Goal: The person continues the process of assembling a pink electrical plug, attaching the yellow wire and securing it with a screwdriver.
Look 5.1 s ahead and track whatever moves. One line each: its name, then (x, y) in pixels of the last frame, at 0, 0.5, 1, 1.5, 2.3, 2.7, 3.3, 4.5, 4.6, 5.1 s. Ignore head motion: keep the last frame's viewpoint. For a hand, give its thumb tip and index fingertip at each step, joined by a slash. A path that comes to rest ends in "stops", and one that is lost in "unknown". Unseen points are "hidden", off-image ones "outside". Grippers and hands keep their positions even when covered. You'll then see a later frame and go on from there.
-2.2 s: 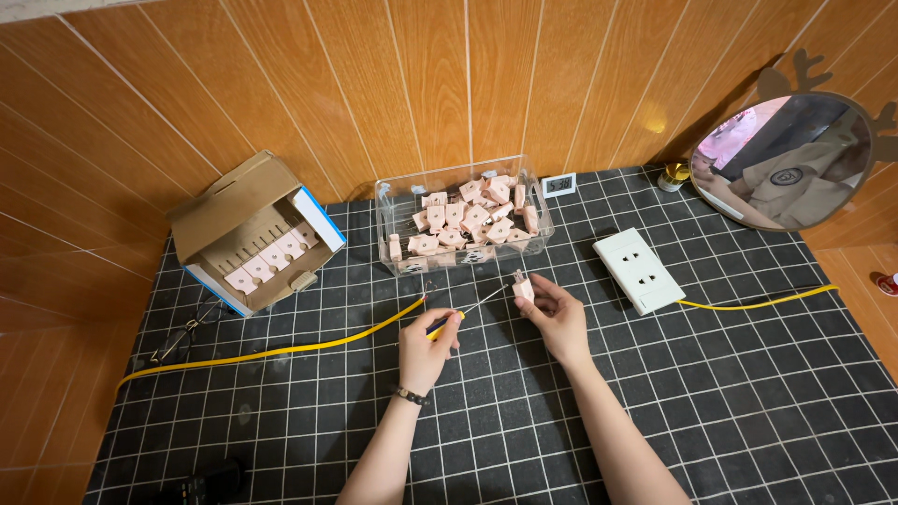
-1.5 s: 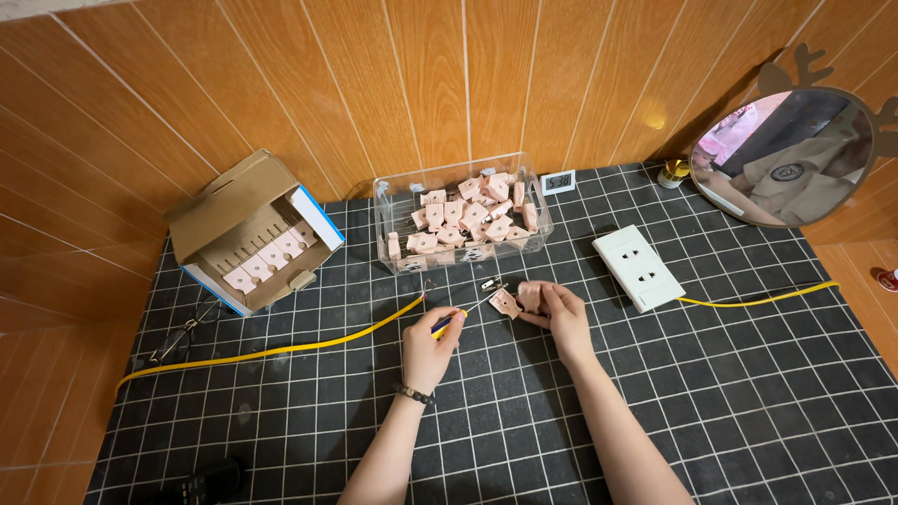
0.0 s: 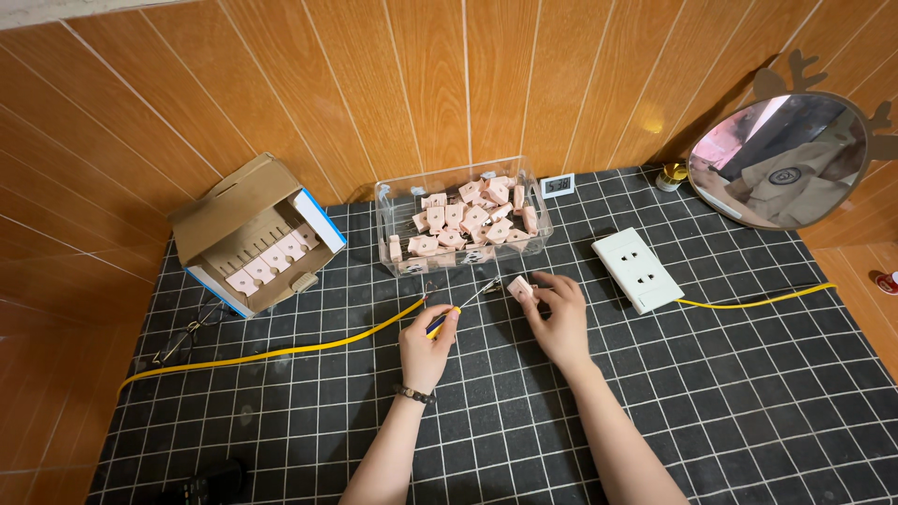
yellow and blue screwdriver: (455, 311) (455, 311) (455, 312) (455, 313) (455, 314) (458, 315) (468, 321) stops
pink plug cover half: (519, 289) (531, 284) (558, 280) stops
metal plug prong: hidden hidden hidden (492, 307) (499, 315) (521, 294) (523, 291) (524, 295) (525, 294) (520, 301)
left hand: (456, 313)/(453, 309) (455, 313)/(452, 309) (456, 313)/(453, 309) (457, 314)/(454, 309) (455, 316)/(453, 311) (459, 319)/(456, 312) (469, 326)/(468, 315) (470, 329)/(470, 319) (470, 329)/(471, 320) (464, 322)/(467, 311)
right hand: (521, 295)/(529, 297) (531, 293)/(539, 294) (563, 290)/(586, 271) (507, 315)/(504, 307) (506, 318)/(503, 313) (526, 292)/(525, 292) (533, 292)/(526, 279) (537, 290)/(531, 283) (535, 290)/(530, 285) (527, 294)/(525, 290)

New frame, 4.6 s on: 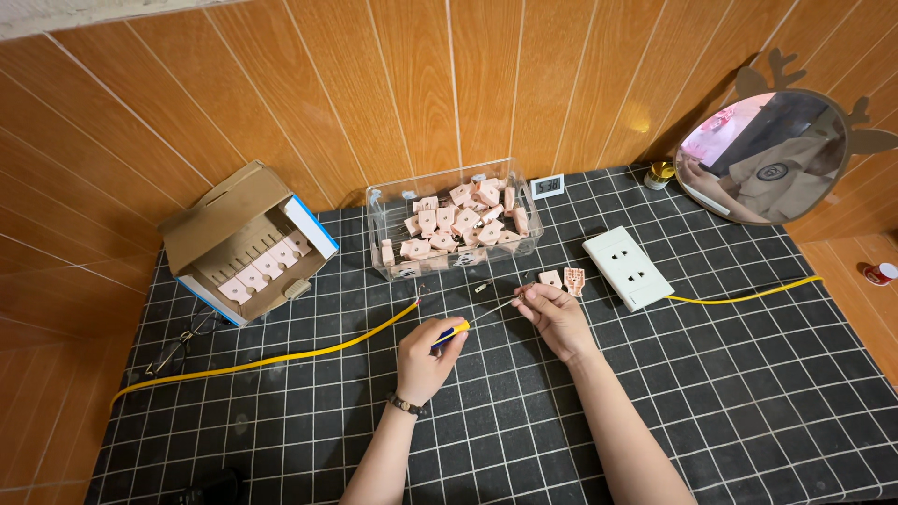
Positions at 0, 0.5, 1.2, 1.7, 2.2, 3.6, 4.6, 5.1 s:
yellow and blue screwdriver: (464, 325) (460, 322) (456, 328) (459, 325) (445, 319) (434, 315) (434, 318) (455, 323)
metal plug prong: (518, 295) (514, 302) (508, 304) (510, 302) (514, 297) hidden (498, 326) (498, 326)
metal plug prong: (480, 288) (480, 288) (480, 288) (480, 288) (480, 288) (495, 298) (517, 291) (515, 298)
left hand: (464, 331)/(464, 321) (457, 324)/(460, 313) (440, 316)/(452, 324) (450, 319)/(460, 321) (425, 309)/(441, 318) (416, 307)/(433, 313) (417, 310)/(433, 315) (459, 329)/(456, 317)
right hand: (528, 290)/(523, 286) (520, 295)/(518, 291) (514, 299)/(513, 294) (516, 297)/(515, 292) (512, 304)/(513, 296) (506, 310)/(507, 312) (513, 299)/(514, 295) (524, 294)/(519, 291)

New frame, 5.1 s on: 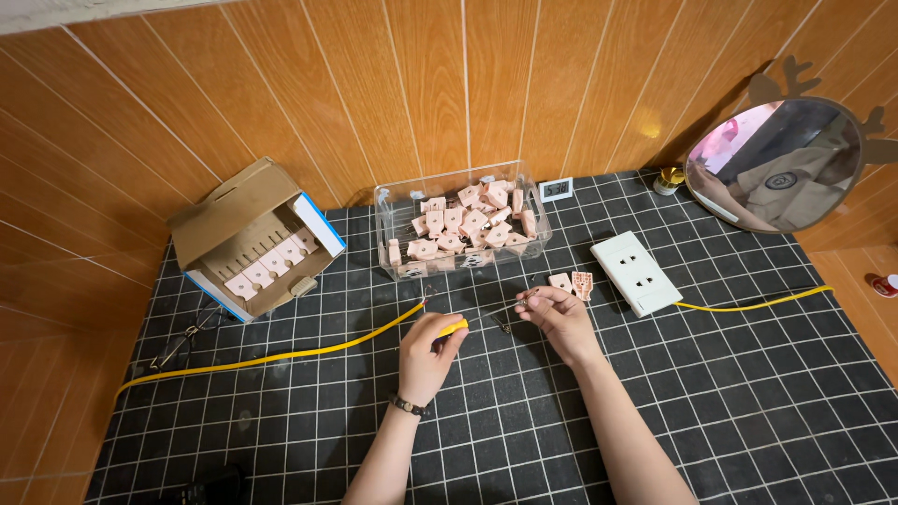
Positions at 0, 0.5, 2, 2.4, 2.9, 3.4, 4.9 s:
yellow and blue screwdriver: (462, 324) (462, 323) (458, 323) (459, 322) (458, 323) (487, 347) (500, 375)
yellow wire with stripped end: (282, 356) (282, 356) (282, 356) (282, 356) (282, 356) (282, 356) (303, 366)
metal plug prong: (522, 300) (517, 304) (512, 304) (514, 303) (513, 303) (539, 288) (507, 316)
left hand: (466, 330)/(462, 317) (462, 328)/(460, 318) (457, 327)/(460, 316) (456, 329)/(458, 309) (453, 322)/(459, 319) (485, 351)/(484, 342) (483, 342)/(485, 332)
right hand: (531, 297)/(525, 293) (528, 299)/(526, 294) (518, 304)/(515, 299) (520, 304)/(517, 299) (519, 303)/(517, 298) (546, 287)/(545, 283) (515, 314)/(508, 310)

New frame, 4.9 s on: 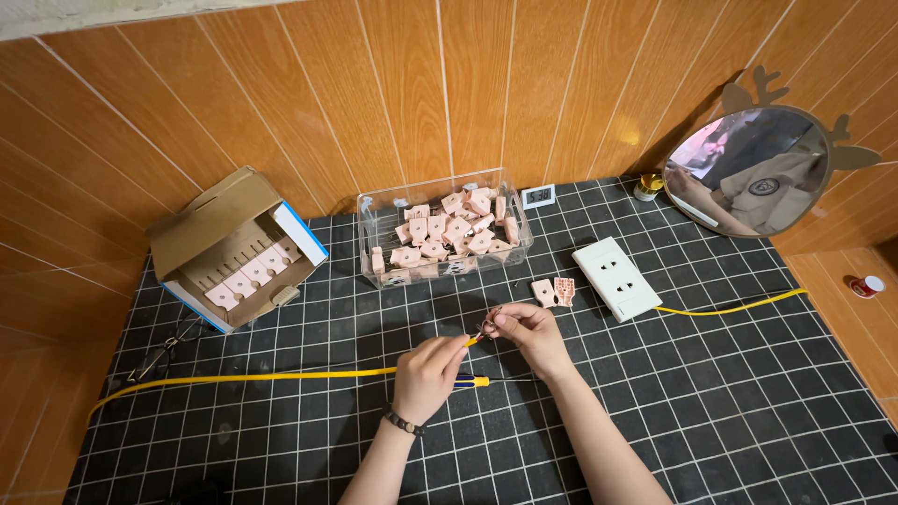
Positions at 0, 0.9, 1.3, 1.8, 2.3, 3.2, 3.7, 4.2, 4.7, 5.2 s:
yellow and blue screwdriver: (481, 382) (481, 382) (481, 382) (481, 382) (479, 373) (444, 338) (447, 338) (447, 337) (445, 339) (443, 346)
metal plug prong: (488, 323) (487, 328) (487, 330) (487, 326) (513, 305) (500, 313) (498, 315) (497, 315) (496, 316) (501, 309)
left hand: (465, 349)/(467, 339) (459, 353)/(471, 345) (462, 357)/(472, 350) (468, 356)/(471, 346) (476, 382)/(471, 369) (443, 345)/(441, 334) (441, 337)/(442, 326) (442, 339)/(448, 328) (443, 341)/(448, 330) (442, 347)/(452, 331)
right hand: (497, 320)/(490, 316) (492, 326)/(486, 320) (490, 330)/(485, 326) (493, 322)/(487, 320) (522, 297)/(515, 295) (504, 305)/(500, 302) (501, 306)/(498, 303) (499, 309)/(497, 305) (497, 311)/(494, 307) (505, 301)/(502, 299)

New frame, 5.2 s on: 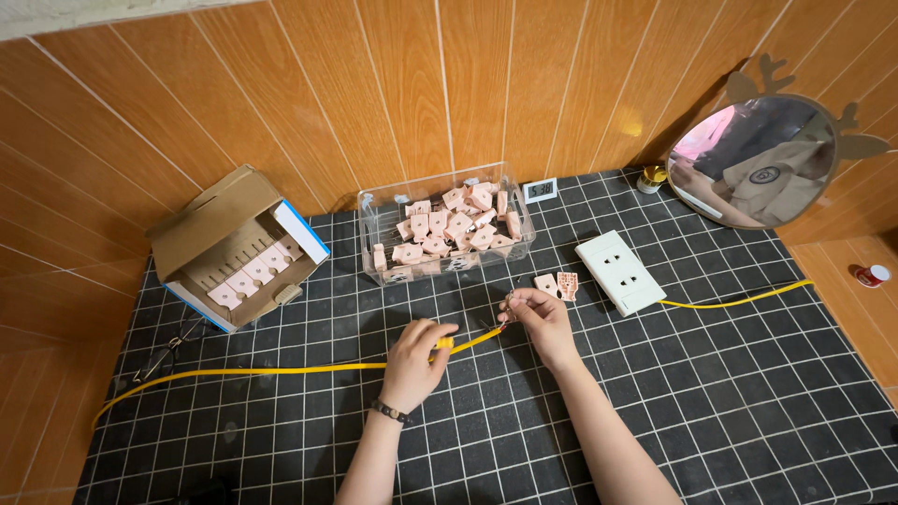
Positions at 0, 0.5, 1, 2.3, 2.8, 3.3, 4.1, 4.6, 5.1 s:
metal plug prong: hidden hidden (490, 328) (526, 300) (524, 302) (519, 300) (514, 304) stops
metal plug prong: (504, 306) (512, 299) (495, 288) (511, 287) (513, 288) (514, 287) (512, 284) (513, 285) (511, 293)
left hand: (445, 344)/(455, 329) (458, 352)/(462, 344) (456, 336)/(455, 333) (465, 345)/(463, 340) (466, 346)/(465, 338) (465, 346)/(469, 341) (463, 343)/(468, 338) stops
right hand: (507, 297)/(504, 295) (517, 294)/(512, 288) (488, 341)/(492, 324) (538, 292)/(531, 291) (535, 290)/(533, 294) (533, 289)/(530, 283) (523, 300)/(520, 291) stops

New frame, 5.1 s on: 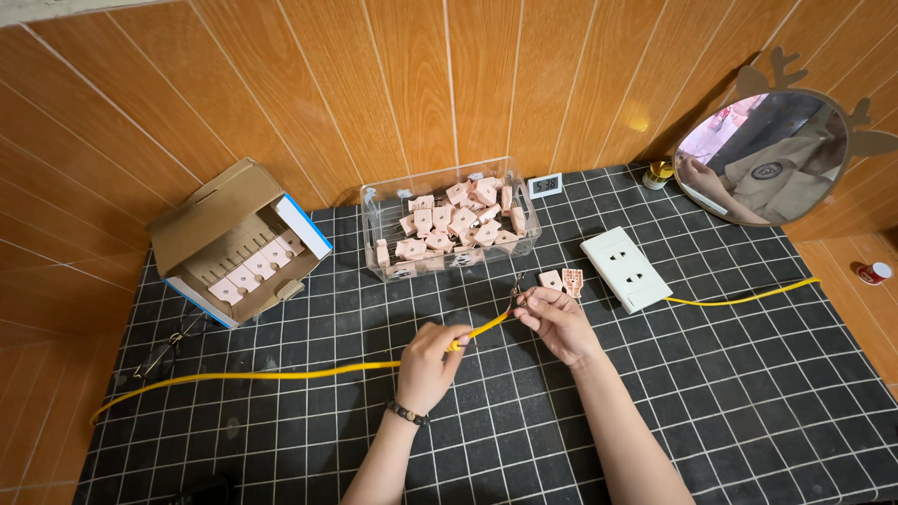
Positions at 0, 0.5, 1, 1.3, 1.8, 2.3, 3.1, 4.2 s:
yellow and blue screwdriver: (455, 346) (442, 331) (453, 335) (453, 337) (450, 336) (456, 335) (451, 331) (418, 322)
left hand: (462, 341)/(468, 330) (448, 340)/(437, 322) (454, 341)/(454, 327) (454, 342)/(456, 329) (444, 334)/(446, 325) (454, 341)/(459, 336) (447, 336)/(454, 319) (460, 340)/(467, 327)
right hand: (529, 297)/(523, 294) (525, 298)/(518, 293) (519, 305)/(513, 300) (516, 307)/(513, 302) (509, 312)/(508, 308) (509, 312)/(508, 306) (510, 307)/(510, 303) (524, 292)/(519, 287)

